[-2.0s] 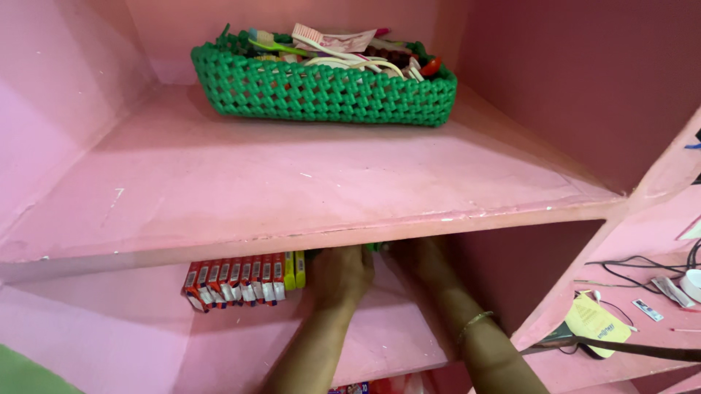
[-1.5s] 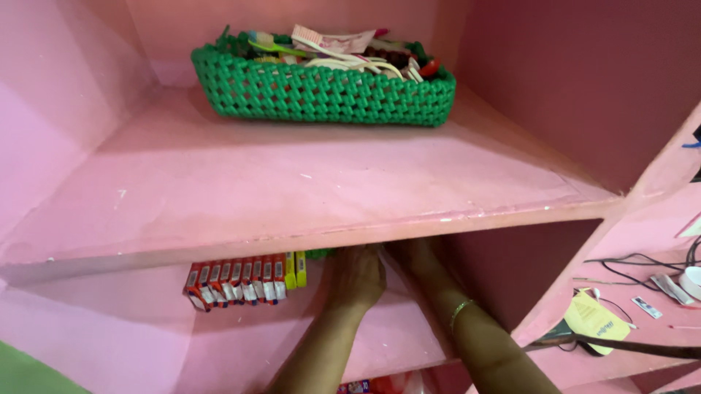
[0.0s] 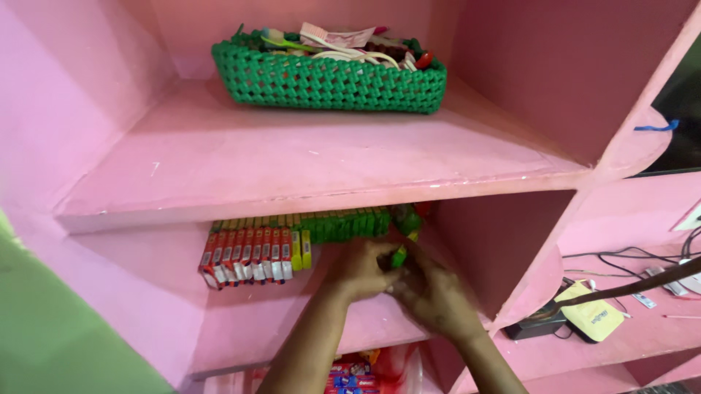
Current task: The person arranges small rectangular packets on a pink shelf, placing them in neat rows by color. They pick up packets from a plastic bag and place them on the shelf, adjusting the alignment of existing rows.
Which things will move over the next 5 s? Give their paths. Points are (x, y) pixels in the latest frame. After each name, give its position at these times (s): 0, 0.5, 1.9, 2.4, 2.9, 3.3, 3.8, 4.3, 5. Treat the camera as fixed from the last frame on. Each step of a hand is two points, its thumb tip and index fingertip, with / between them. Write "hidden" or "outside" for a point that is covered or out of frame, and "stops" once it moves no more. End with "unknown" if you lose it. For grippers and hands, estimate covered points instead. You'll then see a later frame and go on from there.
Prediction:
green packet: (396, 257) (399, 237) hidden hidden hidden hidden hidden hidden hidden
left hand: (402, 274)/(403, 256) (381, 261)/(394, 243) (379, 255)/(390, 243) (378, 256)/(388, 244) (379, 253)/(386, 242) (376, 258)/(383, 245) (276, 246)/(264, 230) (287, 242)/(268, 223) (289, 247)/(272, 221)
right hand: (395, 287)/(408, 237) (388, 254)/(395, 212) (397, 228)/(408, 207) (388, 232)/(396, 212) (389, 230)/(396, 212) (387, 226)/(394, 209) (364, 227)/(372, 237) (283, 280)/(302, 228) (289, 278)/(291, 235)

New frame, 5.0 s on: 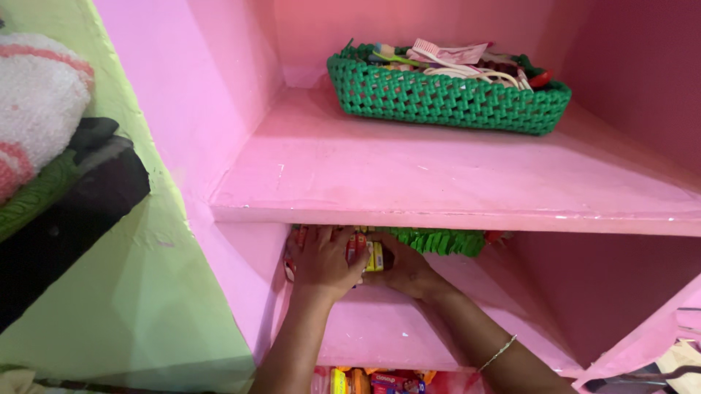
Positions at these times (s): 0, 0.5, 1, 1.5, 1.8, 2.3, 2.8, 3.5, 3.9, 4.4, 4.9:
row of red packets: (326, 255) (325, 267) (322, 288) (322, 305) (321, 307) (334, 301) stops
pair of yellow packets: (373, 256) (375, 269) (377, 294) (381, 311) stops
left hand: (366, 251)/(351, 225) (369, 265)/(348, 243) (369, 284)/(348, 261) (372, 295)/(350, 272) (371, 295)/(350, 270) (349, 263)/(330, 233) (336, 224)/(343, 219) (344, 241)/(342, 237) (348, 228)/(345, 216) (350, 219)/(362, 200) (373, 220)/(377, 205)
right hand: (363, 282)/(366, 240) (356, 298)/(364, 245) (356, 326)/(370, 267) (359, 344)/(370, 274) (362, 355)/(381, 268) (410, 261)/(413, 237) (370, 258)/(374, 213) (372, 255)/(378, 213) (385, 248)/(391, 204) (405, 236)/(407, 206) (404, 238)/(404, 211)

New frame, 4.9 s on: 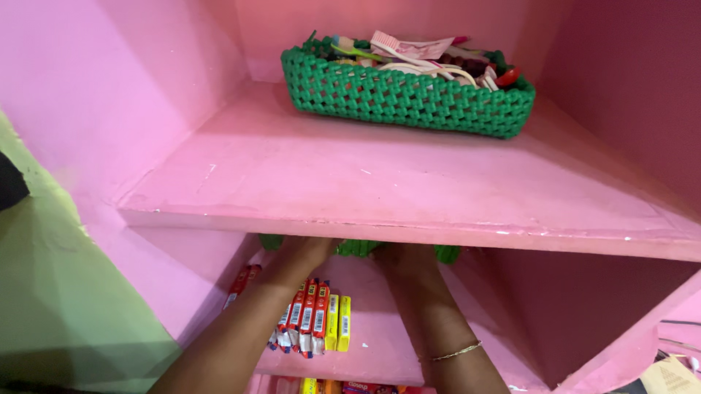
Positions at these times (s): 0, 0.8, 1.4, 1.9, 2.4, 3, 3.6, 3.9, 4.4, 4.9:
green packet: hidden (340, 262) (341, 247) (346, 251) hidden hidden hidden hidden hidden (334, 245)
left hand: (343, 224)/(347, 209) (353, 266)/(343, 226) (322, 221)/(325, 207) (356, 234)/(351, 215) (345, 225)/(344, 207) (349, 216)/(346, 206) (341, 223)/(345, 208) (337, 223)/(342, 208) (322, 218)/(327, 207) (322, 227)/(329, 218)
right hand: (376, 244)/(377, 216) (357, 246)/(359, 218) (353, 223)/(348, 207) (344, 237)/(343, 216) (354, 235)/(354, 205) (364, 207)/(353, 203) (354, 222)/(350, 211) (351, 233)/(352, 216) (349, 223)/(353, 209) (344, 246)/(346, 218)

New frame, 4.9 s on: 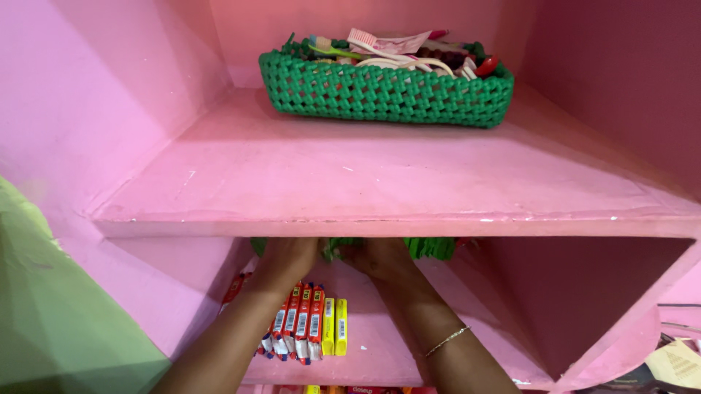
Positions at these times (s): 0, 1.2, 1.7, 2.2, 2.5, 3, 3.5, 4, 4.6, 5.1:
green packet: (330, 250) (328, 249) (336, 237) (332, 232) (338, 238) hidden hidden hidden hidden hidden
left hand: (316, 232)/(322, 223) (295, 238)/(301, 232) (333, 222)/(326, 215) (329, 221)/(318, 200) (332, 230)/(327, 212) (330, 226)/(336, 215) (330, 223)/(333, 210) (309, 220)/(310, 207) (309, 243)/(314, 214) (320, 232)/(319, 205)
right hand: (340, 250)/(340, 222) (330, 263)/(326, 243) (323, 252)/(325, 232) (344, 252)/(336, 234) (348, 249)/(339, 241) (343, 242)/(336, 227) (346, 248)/(343, 222) (345, 250)/(344, 219) (349, 250)/(350, 215) (349, 247)/(351, 217)

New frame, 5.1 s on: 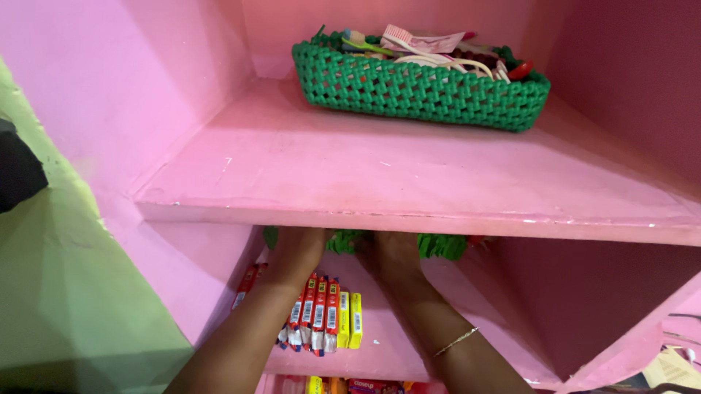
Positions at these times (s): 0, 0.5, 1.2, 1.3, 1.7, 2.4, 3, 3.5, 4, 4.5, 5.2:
row of red packets: (296, 313) (296, 313) (287, 313) (287, 315) (281, 316) (283, 310) (284, 307) stops
pair of yellow packets: (349, 320) (349, 320) (346, 318) (345, 318) (349, 315) (354, 324) (362, 317) (363, 314) (350, 310) stops
left hand: (330, 226)/(331, 200) (305, 269)/(305, 255) (332, 290)/(311, 276) (331, 287)/(309, 279) (289, 283)/(277, 261) (329, 328)/(256, 323) (327, 332)/(259, 320) (328, 334)/(258, 323) (329, 337)/(257, 322) (331, 340)/(258, 322) (284, 385)/(272, 345)
right hand: (358, 242)/(362, 213) (353, 237)/(358, 215) (312, 352)/(342, 281) (314, 352)/(341, 285) (312, 347)/(345, 271) (267, 273)/(257, 268) (367, 335)/(361, 273) (369, 347)/(361, 300) (346, 350)/(342, 278) (346, 346)/(365, 261) outside

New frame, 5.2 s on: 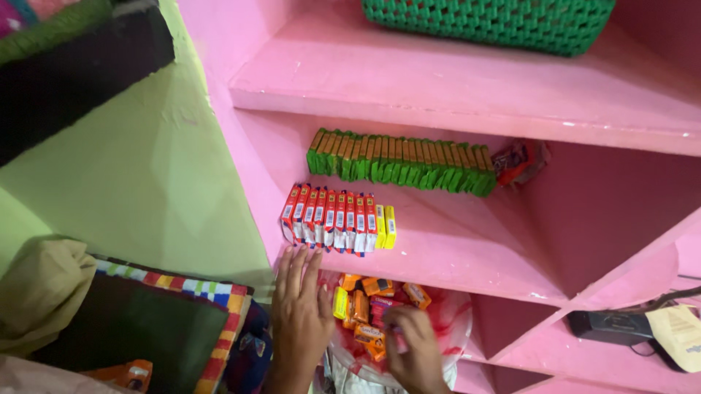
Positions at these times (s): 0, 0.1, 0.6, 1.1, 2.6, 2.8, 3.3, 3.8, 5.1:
single yellow packet: (341, 303) (341, 303) (338, 301) (337, 327) (399, 228) (401, 229) (411, 239) (402, 243) (437, 277)
left hand: (322, 284)/(314, 251) (323, 287)/(313, 251) (319, 286)/(311, 248) (318, 277)/(312, 252) (322, 283)/(319, 253) (321, 287)/(318, 254) (317, 295)/(313, 257) (317, 298)/(314, 258) (333, 297)/(322, 262)
right hand: (389, 326)/(387, 312) (365, 335)/(362, 313) (335, 318)/(338, 283) (337, 351)/(347, 307) (393, 255)/(401, 206) (392, 250)/(396, 206) (396, 256)/(398, 204) (403, 258)/(400, 229) (451, 254)/(446, 231)

